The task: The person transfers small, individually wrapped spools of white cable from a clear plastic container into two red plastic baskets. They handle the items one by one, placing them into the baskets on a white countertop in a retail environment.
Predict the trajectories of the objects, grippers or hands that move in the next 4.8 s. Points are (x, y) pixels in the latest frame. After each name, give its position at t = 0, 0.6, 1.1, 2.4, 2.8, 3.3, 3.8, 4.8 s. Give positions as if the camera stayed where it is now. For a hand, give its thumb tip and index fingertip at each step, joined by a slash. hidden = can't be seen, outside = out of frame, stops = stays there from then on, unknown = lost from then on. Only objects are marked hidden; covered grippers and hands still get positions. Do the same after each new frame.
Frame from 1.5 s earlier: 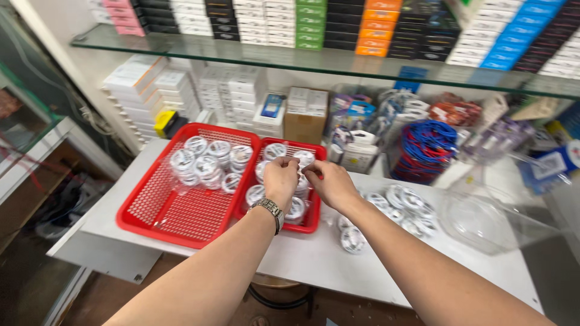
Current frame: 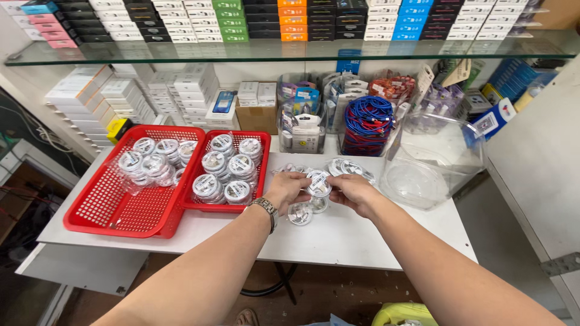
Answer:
wrapped white cable spool: (318, 184) (265, 162) (212, 153) hidden (179, 170) (179, 170) (179, 170) hidden
wrapped white cable spool: (300, 214) (300, 214) (300, 214) (300, 214) (300, 214) (300, 211) (302, 200) (201, 159)
left hand: (309, 182)/(308, 180) (253, 161)/(253, 161) (197, 153)/(198, 153) (160, 147)/(170, 159) (261, 147)/(266, 152) (294, 194)/(287, 196) (295, 195)/(293, 192) (183, 159)/(182, 157)
right hand: (328, 179)/(326, 184) (274, 162)/(273, 161) (221, 153)/(220, 146) (177, 152)/(179, 149) (276, 159)/(277, 158) (312, 195)/(313, 202) (309, 195)/(310, 193) (204, 152)/(204, 148)

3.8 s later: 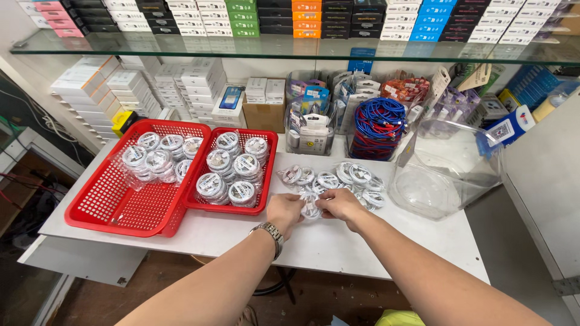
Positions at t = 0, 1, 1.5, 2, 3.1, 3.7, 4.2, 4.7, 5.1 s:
wrapped white cable spool: (310, 206) (208, 160) (182, 168) stops
wrapped white cable spool: hidden hidden hidden hidden hidden (373, 199) (371, 200) (330, 173) (274, 161)
left hand: (303, 202)/(301, 199) (189, 160)/(187, 158) (175, 169)/(175, 168) (173, 166)/(175, 170) (312, 159)/(314, 162) (371, 187)/(370, 191) (371, 194)/(366, 189) (326, 170)/(323, 167) (264, 161)/(259, 159)
right hand: (318, 203)/(319, 201) (211, 154)/(211, 149) (171, 164)/(170, 161) (174, 167)/(175, 167) (321, 173)/(319, 168) (387, 197)/(389, 199) (383, 198)/(382, 204) (341, 174)/(338, 177) (280, 160)/(279, 160)

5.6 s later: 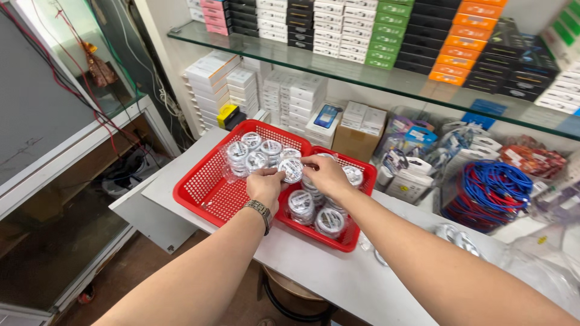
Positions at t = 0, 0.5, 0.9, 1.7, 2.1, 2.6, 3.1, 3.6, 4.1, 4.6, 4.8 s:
wrapped white cable spool: (291, 169) (277, 170) (281, 172) stops
wrapped white cable spool: hidden hidden hidden hidden (460, 282) (453, 278) (460, 256) (427, 220) (357, 193) (299, 170) (283, 156)
left hand: (284, 172)/(279, 170) (272, 173)/(268, 174) (275, 170)/(271, 178) (408, 210)/(407, 216) (446, 253)/(433, 252) (452, 269)/(443, 266) (455, 252)/(455, 254) (420, 220)/(415, 216) (349, 194)/(345, 189) (292, 170)/(288, 165) (275, 156)/(270, 152)
right hand: (303, 169)/(302, 159) (284, 169)/(283, 160) (284, 167)/(286, 169) (421, 221)/(416, 218) (475, 278)/(470, 275) (472, 288)/(466, 287) (479, 262)/(476, 260) (441, 228)/(436, 221) (369, 196)/(367, 191) (310, 171)/(313, 164) (290, 167)/(293, 158)

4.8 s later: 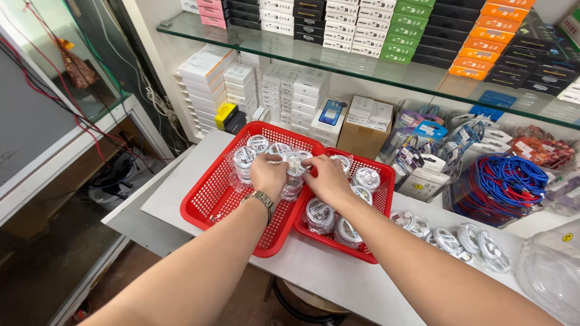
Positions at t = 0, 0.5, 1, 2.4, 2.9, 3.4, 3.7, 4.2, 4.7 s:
wrapped white cable spool: hidden hidden hidden (473, 237) (482, 235) (441, 206) (409, 198) (351, 182) (287, 173)
left hand: (287, 164)/(280, 160) (288, 158)/(288, 154) (320, 146)/(317, 138) (481, 237)/(473, 245) (493, 240)/(490, 240) (432, 215)/(424, 214) (415, 204)/(411, 207) (350, 184)/(342, 180) (284, 176)/(281, 175)
right hand: (304, 176)/(306, 165) (303, 168)/(307, 167) (329, 161)/(330, 154) (488, 278)/(483, 252) (519, 241)/(509, 238) (471, 210)/(466, 211) (435, 207)/(430, 208) (368, 188)/(373, 178) (299, 183)/(296, 177)

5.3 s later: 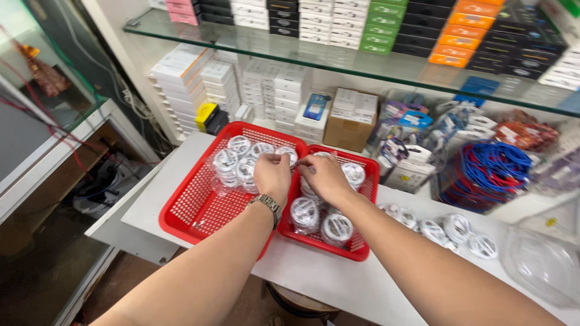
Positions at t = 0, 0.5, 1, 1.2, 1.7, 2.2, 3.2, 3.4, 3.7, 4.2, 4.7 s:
wrapped white cable spool: (457, 226) (457, 226) (461, 225) (463, 228) (474, 239) (453, 234) (370, 215) (353, 205) (314, 191) (253, 147) (228, 136)
left hand: (286, 155)/(280, 160) (423, 192)/(418, 193) (460, 222)/(443, 205) (470, 227)/(448, 212) (470, 241)/(457, 232) (440, 228)/(431, 226) (369, 216)/(362, 212) (352, 211)/(336, 189) (303, 183)/(301, 184) (243, 154)/(241, 147) (236, 160)/(225, 143)
right hand: (300, 169)/(298, 165) (427, 215)/(423, 210) (476, 245)/(477, 231) (473, 252)/(474, 237) (500, 251)/(502, 240) (471, 242)/(464, 233) (381, 224)/(370, 216) (360, 208)/(355, 203) (324, 188)/(317, 180) (261, 149)/(267, 140) (237, 142)/(236, 127)

